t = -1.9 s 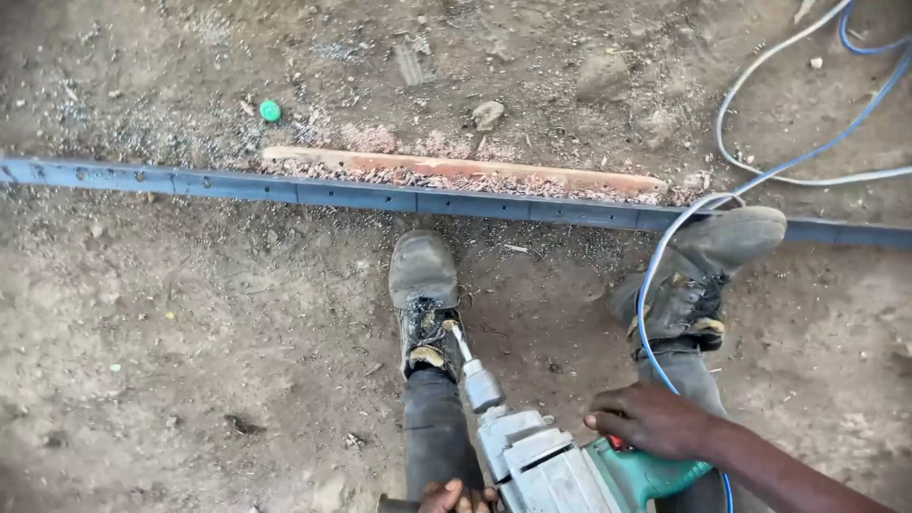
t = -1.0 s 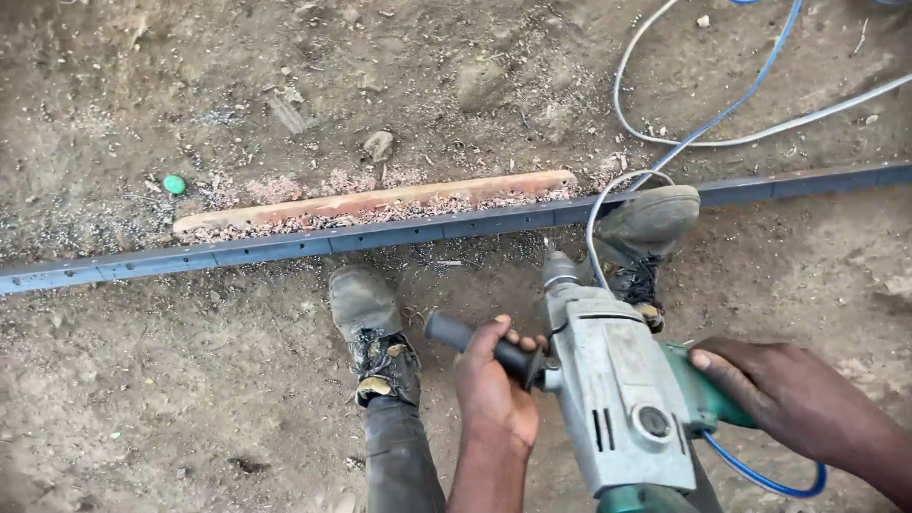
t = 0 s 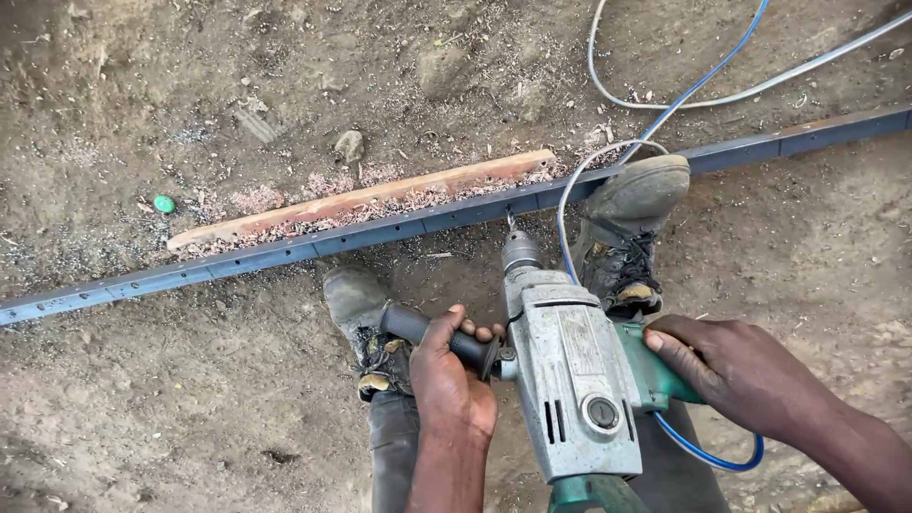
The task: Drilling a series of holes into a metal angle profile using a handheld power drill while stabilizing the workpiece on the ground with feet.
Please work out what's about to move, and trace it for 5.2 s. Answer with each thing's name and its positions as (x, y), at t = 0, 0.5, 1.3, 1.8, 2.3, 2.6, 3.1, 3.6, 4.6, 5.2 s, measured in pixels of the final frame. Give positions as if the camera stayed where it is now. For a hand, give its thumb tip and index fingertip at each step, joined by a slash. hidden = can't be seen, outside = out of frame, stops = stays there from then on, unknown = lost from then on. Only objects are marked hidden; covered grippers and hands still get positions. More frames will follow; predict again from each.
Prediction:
grey and green corded power drill: (577, 378) (573, 345) (615, 339) (572, 377) (574, 369) (574, 365) (575, 355) (575, 348) (569, 340) (570, 328)
left hand: (463, 308)/(458, 316) (440, 253)/(440, 263) (493, 250)/(501, 252) (460, 301)/(467, 312) (454, 291)/(455, 305) (450, 289)/(444, 297) (450, 287)/(451, 285) (433, 313)/(443, 298) (439, 309)/(435, 290) (439, 289)/(455, 300)
right hand: (651, 341)/(645, 348) (687, 395)/(650, 305) (690, 347)/(654, 297) (653, 370)/(660, 338) (664, 375)/(653, 336) (660, 363)/(656, 336) (674, 350)/(659, 325) (678, 342)/(652, 302) (675, 325)/(664, 305) (693, 308)/(673, 292)

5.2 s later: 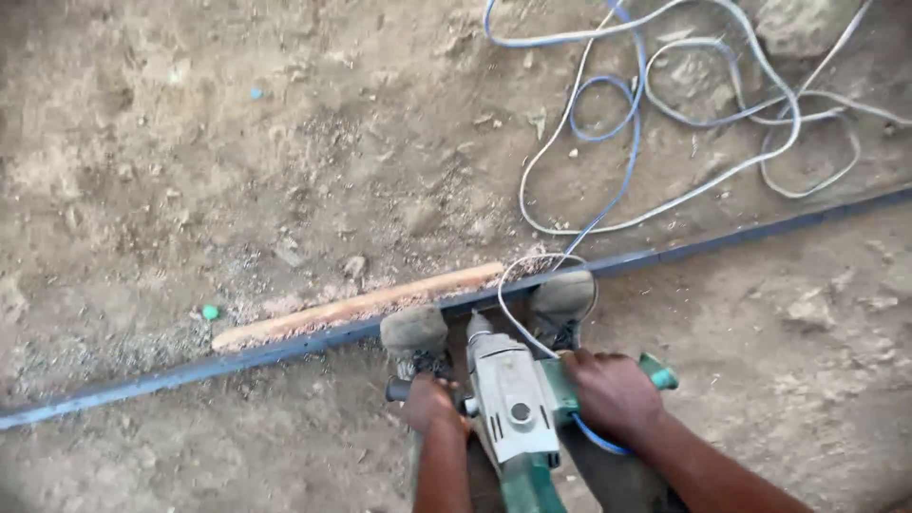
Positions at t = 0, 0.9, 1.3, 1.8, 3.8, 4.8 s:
grey and green corded power drill: (513, 399) (572, 415) (575, 405) (577, 407) (573, 386) (567, 376)
left hand: (427, 374)/(438, 382) (481, 371)/(490, 376) (491, 357)/(499, 367) (484, 367)/(491, 374) (484, 371)/(486, 362) (486, 383)/(478, 376)
right hand: (584, 383)/(572, 374) (637, 428)/(620, 395) (632, 416)/(618, 383) (647, 396)/(633, 381) (639, 374)/(629, 361) (641, 367)/(634, 358)

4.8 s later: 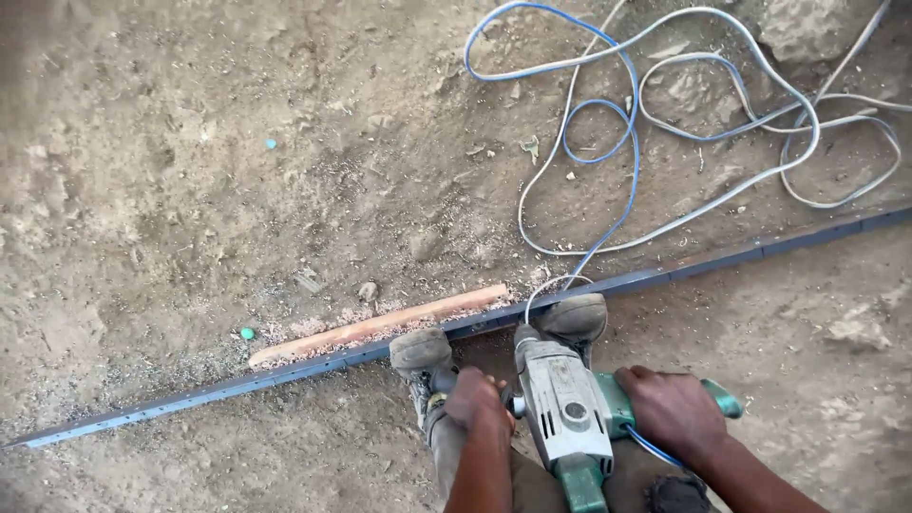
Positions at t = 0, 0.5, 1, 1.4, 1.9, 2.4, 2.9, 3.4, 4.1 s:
grey and green corded power drill: (564, 402) (559, 385) (537, 385) (592, 475) (578, 498) (467, 463) (460, 454) (467, 457) (467, 452)
left hand: (489, 405)/(482, 398) (496, 382)/(495, 376) (510, 382)/(493, 365) (495, 434)/(501, 438) (488, 480)/(490, 480) (391, 433)/(380, 429) (384, 418)/(374, 416) (388, 419)/(387, 413) (386, 410)/(386, 409)
right hand: (635, 396)/(630, 386) (636, 372)/(631, 368) (618, 368)/(618, 364) (680, 467)/(661, 451) (678, 504)/(644, 477) (549, 478)/(529, 447) (530, 472)/(511, 434) (539, 467)/(518, 432) (536, 463)/(518, 431)

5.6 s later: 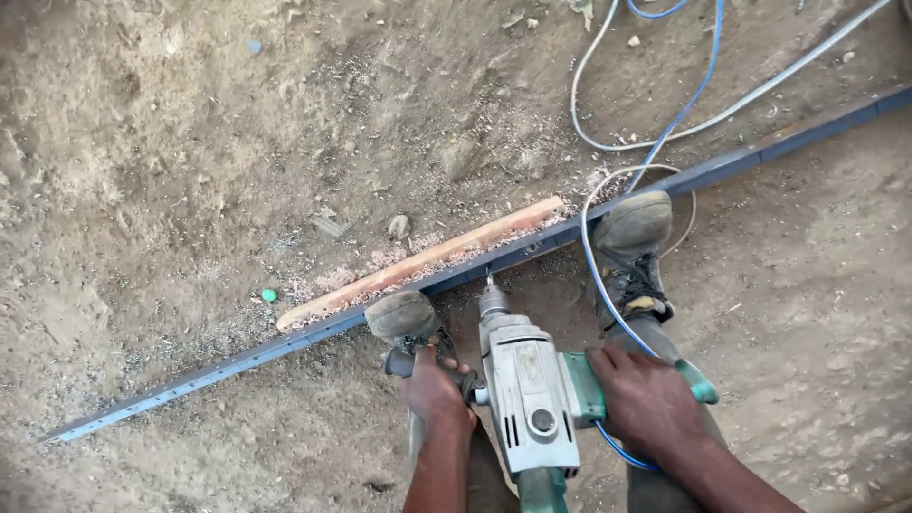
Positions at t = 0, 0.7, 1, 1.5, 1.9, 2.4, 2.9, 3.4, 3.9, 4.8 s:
grey and green corded power drill: (529, 396) (529, 376) (537, 375) (529, 370) (534, 367) (536, 370) (538, 358) (525, 382) (495, 423) (478, 403)
left hand: (433, 349)/(430, 343) (428, 356)/(433, 350) (430, 353)/(436, 350) (422, 353)/(434, 352) (436, 367)/(439, 372) (428, 352)/(439, 354) (448, 349)/(464, 354) (439, 358)/(438, 360) (403, 398)/(399, 407) (381, 383)/(373, 383)
right hand: (608, 396)/(598, 367) (614, 371)/(602, 358) (608, 364)/(603, 350) (608, 356)/(594, 338) (600, 346)/(591, 333) (611, 349)/(595, 334) (614, 346)/(600, 336) (610, 378)/(593, 360) (592, 414)/(567, 393) (559, 381)/(537, 362)

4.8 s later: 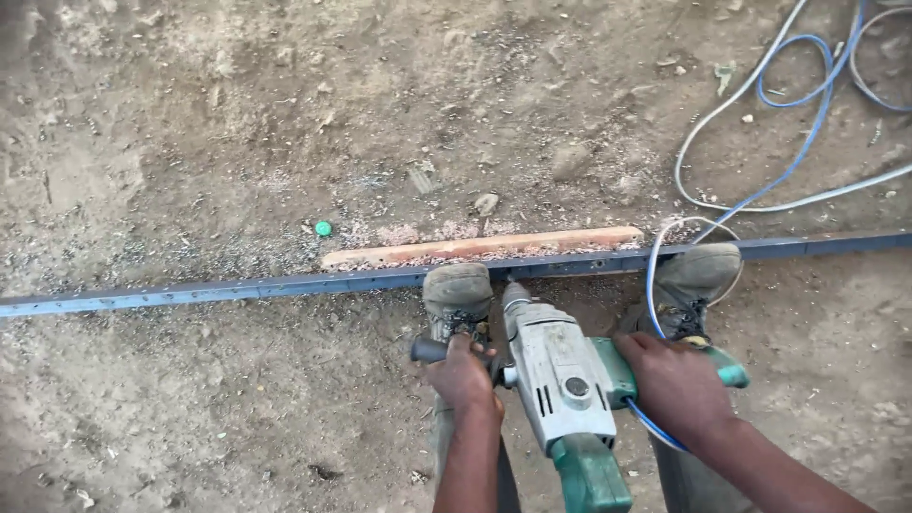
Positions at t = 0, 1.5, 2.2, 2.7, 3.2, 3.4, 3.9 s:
grey and green corded power drill: (561, 376) (552, 367) (556, 364) (548, 360) (552, 366) (557, 363) (565, 406)
left hand: (464, 332)/(449, 333) (461, 312)/(458, 316) (458, 316)/(458, 322) (457, 327)/(460, 332) (451, 337)/(454, 339) (468, 340)/(465, 336) (458, 367)/(469, 376)
right hand: (647, 374)/(624, 352) (631, 375)/(619, 357) (636, 354)/(623, 342) (635, 347)/(624, 330) (633, 352)/(617, 330) (639, 348)/(621, 332) (662, 397)/(638, 382)

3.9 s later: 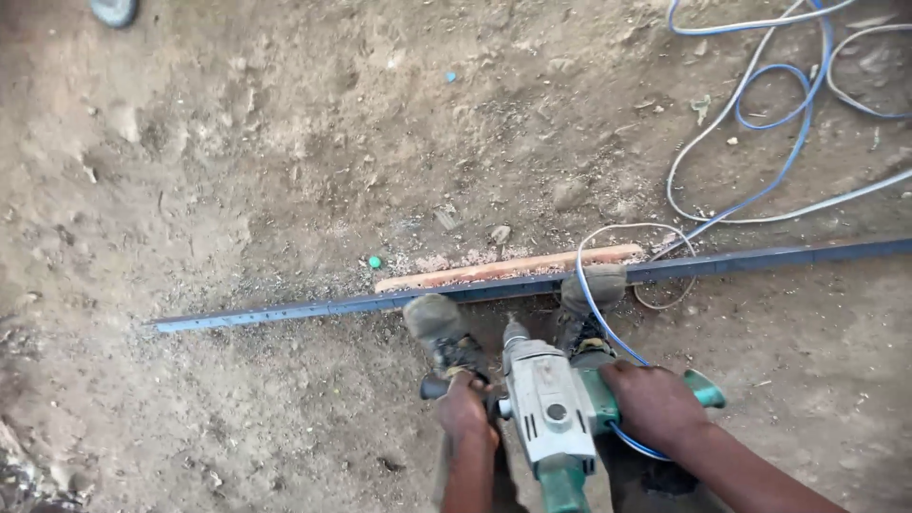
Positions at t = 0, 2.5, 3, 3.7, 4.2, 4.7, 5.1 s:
grey and green corded power drill: (549, 403) (495, 373) (496, 367) (491, 361) (458, 393) (444, 387) (433, 380)
left hand: (466, 374)/(475, 381) (432, 357)/(428, 348) (438, 354)/(442, 350) (442, 353)/(440, 355) (386, 362)/(386, 365) (376, 353)/(377, 357) (371, 347)/(368, 347)
right hand: (629, 398)/(612, 385) (553, 361)/(552, 356) (555, 354)/(555, 350) (551, 338)/(543, 330) (529, 392)/(514, 369) (515, 392)/(502, 366) (487, 387)/(487, 374)

